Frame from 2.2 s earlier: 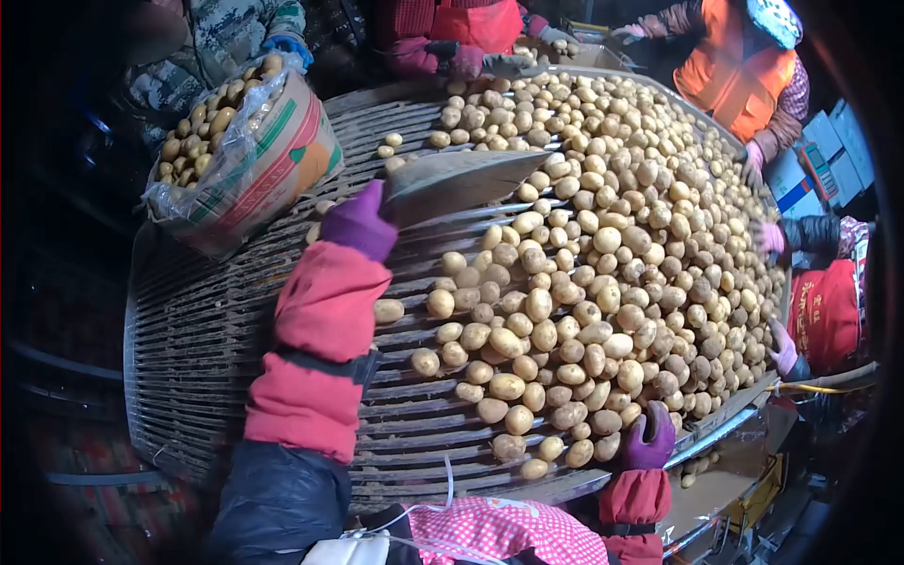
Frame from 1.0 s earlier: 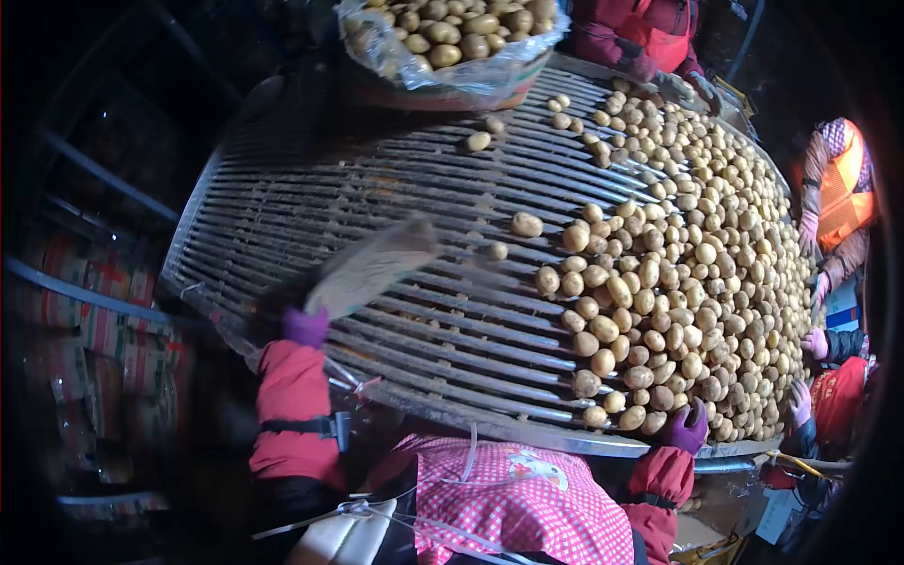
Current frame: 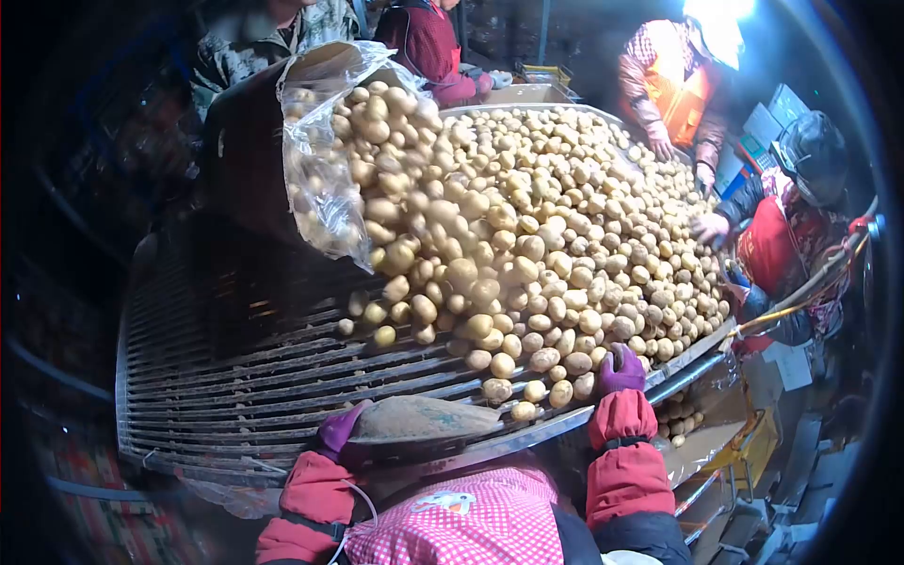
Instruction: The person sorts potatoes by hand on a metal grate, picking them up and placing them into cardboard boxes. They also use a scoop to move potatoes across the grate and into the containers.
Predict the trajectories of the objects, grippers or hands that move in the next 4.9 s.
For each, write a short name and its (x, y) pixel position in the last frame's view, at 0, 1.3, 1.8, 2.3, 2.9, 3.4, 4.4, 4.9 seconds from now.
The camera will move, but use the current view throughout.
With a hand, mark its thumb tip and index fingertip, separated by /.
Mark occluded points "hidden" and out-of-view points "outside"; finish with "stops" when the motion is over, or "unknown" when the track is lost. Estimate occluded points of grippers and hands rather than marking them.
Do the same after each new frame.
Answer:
green scoop: (421, 424) (423, 420) (422, 418) (424, 417) (284, 320) (567, 327) (447, 403) (442, 398)
large round brown potato: hidden hidden (390, 379) (390, 379) (390, 379) (390, 379) (418, 413) (406, 405)
oval potato: hidden hidden hidden hidden hidden hidden (407, 303) (450, 393)
left hand: (367, 428)/(368, 399) (369, 431)/(367, 398) (367, 428)/(368, 398) (372, 429)/(370, 400) (320, 382)/(338, 379) (526, 438)/(523, 411) (416, 324)/(413, 282) (360, 234)/(351, 199)

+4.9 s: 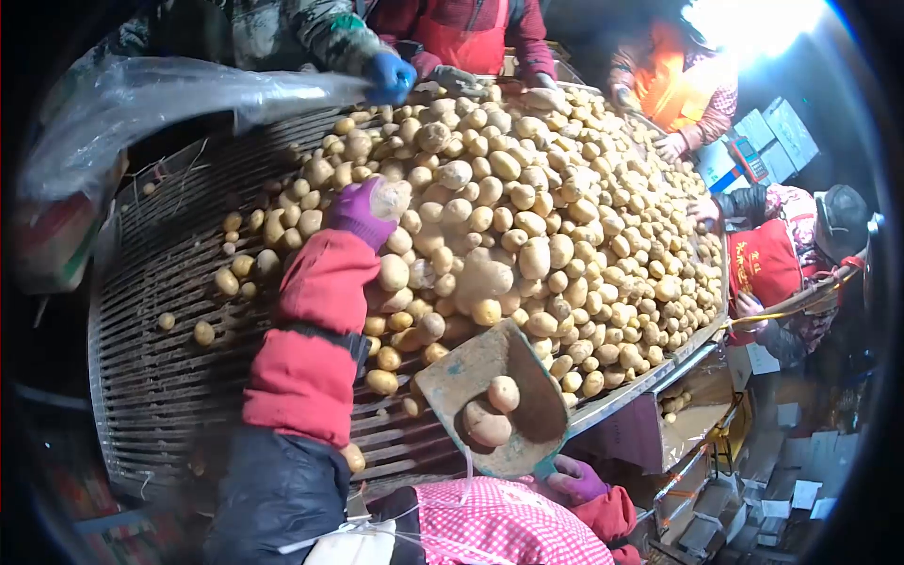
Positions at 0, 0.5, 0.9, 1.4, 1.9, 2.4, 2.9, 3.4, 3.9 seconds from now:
large round brown potato: (486, 422) (499, 423) (499, 421) (496, 433) (485, 434) (482, 440) (478, 429) (473, 437) (476, 439)
oval potato: (503, 394) (486, 398) (480, 399) (477, 399) (469, 400) (470, 401) (472, 403) (470, 408) hidden
large long potato: (390, 199) (497, 364) (492, 370) (498, 369) (492, 370) (493, 370) (492, 369) (490, 374) hidden
pale oval potato: (455, 175) (455, 175) (458, 207) (450, 376) (440, 382) (442, 379) (442, 381) hidden hidden
yellowish potato: hidden hidden hidden (396, 276) (436, 333) (474, 385) (468, 383) hidden hidden
left hand: (400, 219)/(387, 175) (469, 196)/(454, 154) (455, 226)/(453, 187) (426, 343)/(426, 309) (422, 294)/(426, 265) (407, 355)/(399, 332) (364, 252)/(338, 229) (466, 388)/(466, 355) (508, 400)/(518, 376)

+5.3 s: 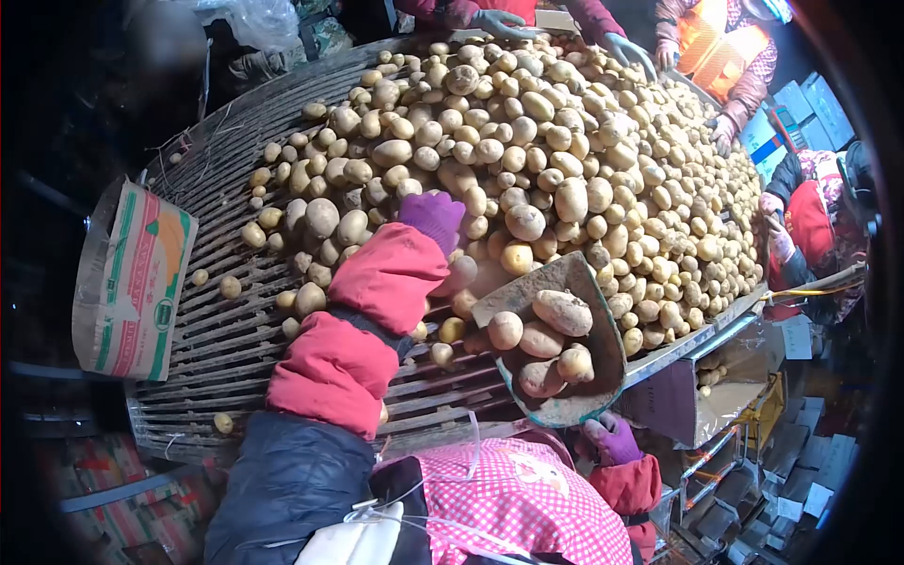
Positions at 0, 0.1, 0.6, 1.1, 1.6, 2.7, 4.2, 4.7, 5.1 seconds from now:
green scoop: (555, 339) (556, 342) (601, 341) (600, 338) (689, 477) (741, 424) (702, 294) (698, 255) (693, 264)
large round brown potato: (541, 379) (542, 379) (586, 372) (586, 363) (668, 482) hidden hidden hidden hidden
oval potato: (541, 339) (541, 339) (598, 338) (601, 329) (696, 473) hidden hidden hidden hidden
large long potato: (562, 312) (565, 311) (621, 309) (624, 305) (719, 470) hidden hidden hidden hidden
pale oval potato: (504, 329) (511, 320) (581, 299) (569, 309) (700, 443) hidden hidden hidden hidden
yellowish potato: (575, 363) (577, 364) (632, 347) (642, 344) (714, 506) hidden hidden hidden hidden
small round potato: hidden hidden hidden hidden hidden hidden hidden (702, 193) (703, 296)
left hand: (456, 235)/(455, 217) (457, 235)/(454, 221) (597, 351)/(605, 323) (557, 334)/(564, 313) (618, 392)/(639, 377) (620, 404)/(648, 384) (623, 135)/(614, 112) (707, 193)/(696, 184) (678, 139)/(673, 123)
right hand: (585, 424)/(581, 428) (590, 428)/(585, 435) (616, 428)/(604, 430) (604, 426)/(598, 421) (634, 535)/(629, 532) (710, 488)/(697, 491) (717, 348)/(708, 348) (729, 314)/(723, 311) (731, 325)/(723, 323)

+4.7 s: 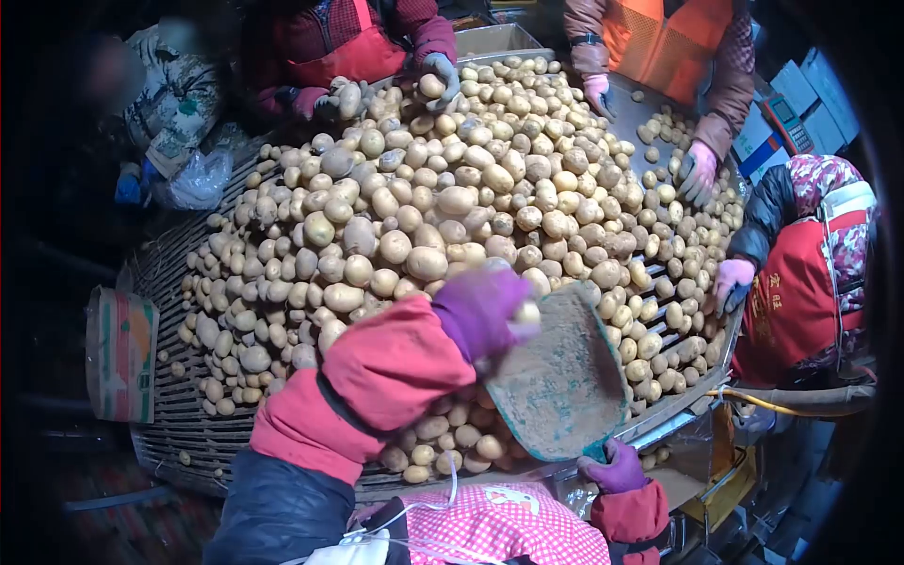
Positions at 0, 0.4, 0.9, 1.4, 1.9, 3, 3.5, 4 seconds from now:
green scoop: (558, 374) (546, 386) (550, 388) (544, 383) (554, 384) (530, 400) stops
small round potato: (524, 316) (548, 431) (568, 416) (538, 437) (550, 401) (519, 427) (509, 424) (503, 429)
small round potato: hidden hidden hidden (572, 409) (565, 380) (544, 421) (533, 419) (528, 425)
yellow oval potato: hidden hidden hidden hidden hidden hidden (339, 196) (433, 390)
left hand: (530, 319)/(523, 298) (546, 205)/(544, 178) (559, 214)/(551, 202) (479, 310)/(469, 271) (430, 316)/(427, 269) (305, 352)/(301, 335) (322, 245)/(331, 207) (437, 415)/(425, 368)
right hand: (579, 462)/(581, 450) (573, 477)/(575, 464) (573, 481)/(576, 469) (573, 470)/(574, 458) (575, 473)/(578, 460) (557, 493)/(559, 479) (535, 493)/(539, 481) (535, 492)/(538, 476)

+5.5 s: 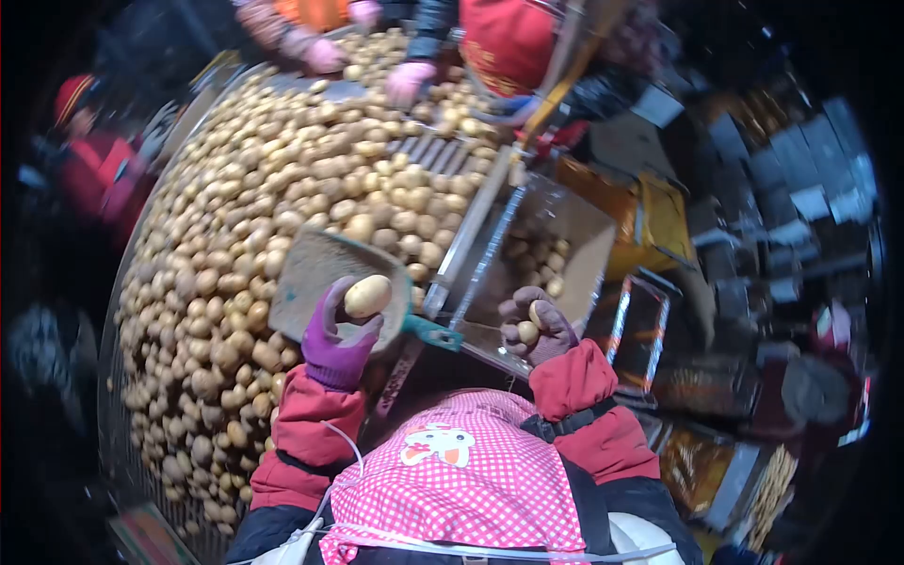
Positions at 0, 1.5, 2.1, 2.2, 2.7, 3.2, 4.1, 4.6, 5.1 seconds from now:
green scoop: (336, 287) (336, 287) (331, 290) (358, 249) (387, 249) (399, 231) (293, 327) stops
tan potato: hidden hidden hidden hidden hidden hidden (228, 285) (546, 300) (656, 266)
left hand: (377, 321)/(349, 281) (452, 338)/(439, 287) (284, 420)/(253, 404) (271, 421)/(240, 412) (273, 282)/(249, 264) (244, 265)/(226, 245) (250, 305)/(200, 268) (384, 310)/(366, 267) (396, 320)/(361, 267)
right hand: (546, 304)/(524, 296) (678, 244)/(657, 238) (414, 331)/(418, 325) (435, 314)/(440, 307) (457, 322)/(457, 318) (445, 318)/(443, 314) (361, 309)/(359, 270) (557, 275)/(536, 285) (681, 280)/(658, 265)

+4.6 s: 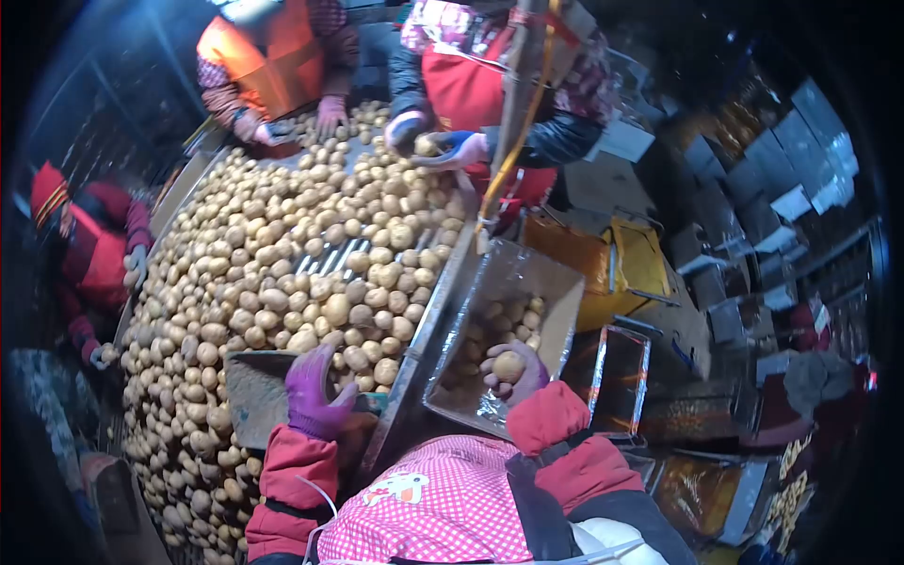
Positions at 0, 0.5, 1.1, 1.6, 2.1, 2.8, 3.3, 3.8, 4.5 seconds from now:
green scoop: (271, 395) (271, 395) (279, 404) (214, 562) outside stops
tan potato: (508, 366) (627, 314) hidden hidden hidden hidden hidden hidden hidden
tan potato: hidden hidden hidden hidden hidden (457, 383) (493, 379) (519, 391) hidden
large tan potato: hidden hidden hidden hidden hidden hidden (365, 378) (513, 354) hidden
left hand: (354, 385)/(335, 347) (368, 392)/(332, 347) (343, 444)/(331, 418) (256, 557)/(239, 554) (241, 532)/(210, 524) (237, 413)/(216, 385) (324, 379)/(377, 367) (498, 404)/(477, 342) (247, 409)/(232, 393)
right hand: (517, 341)/(497, 352) (654, 323)/(630, 312) (433, 375)/(416, 372) (353, 415)/(348, 412) (290, 360)/(266, 332) (485, 365)/(449, 359) (495, 351)/(479, 357) (538, 365)/(501, 348) (542, 311)/(526, 306)

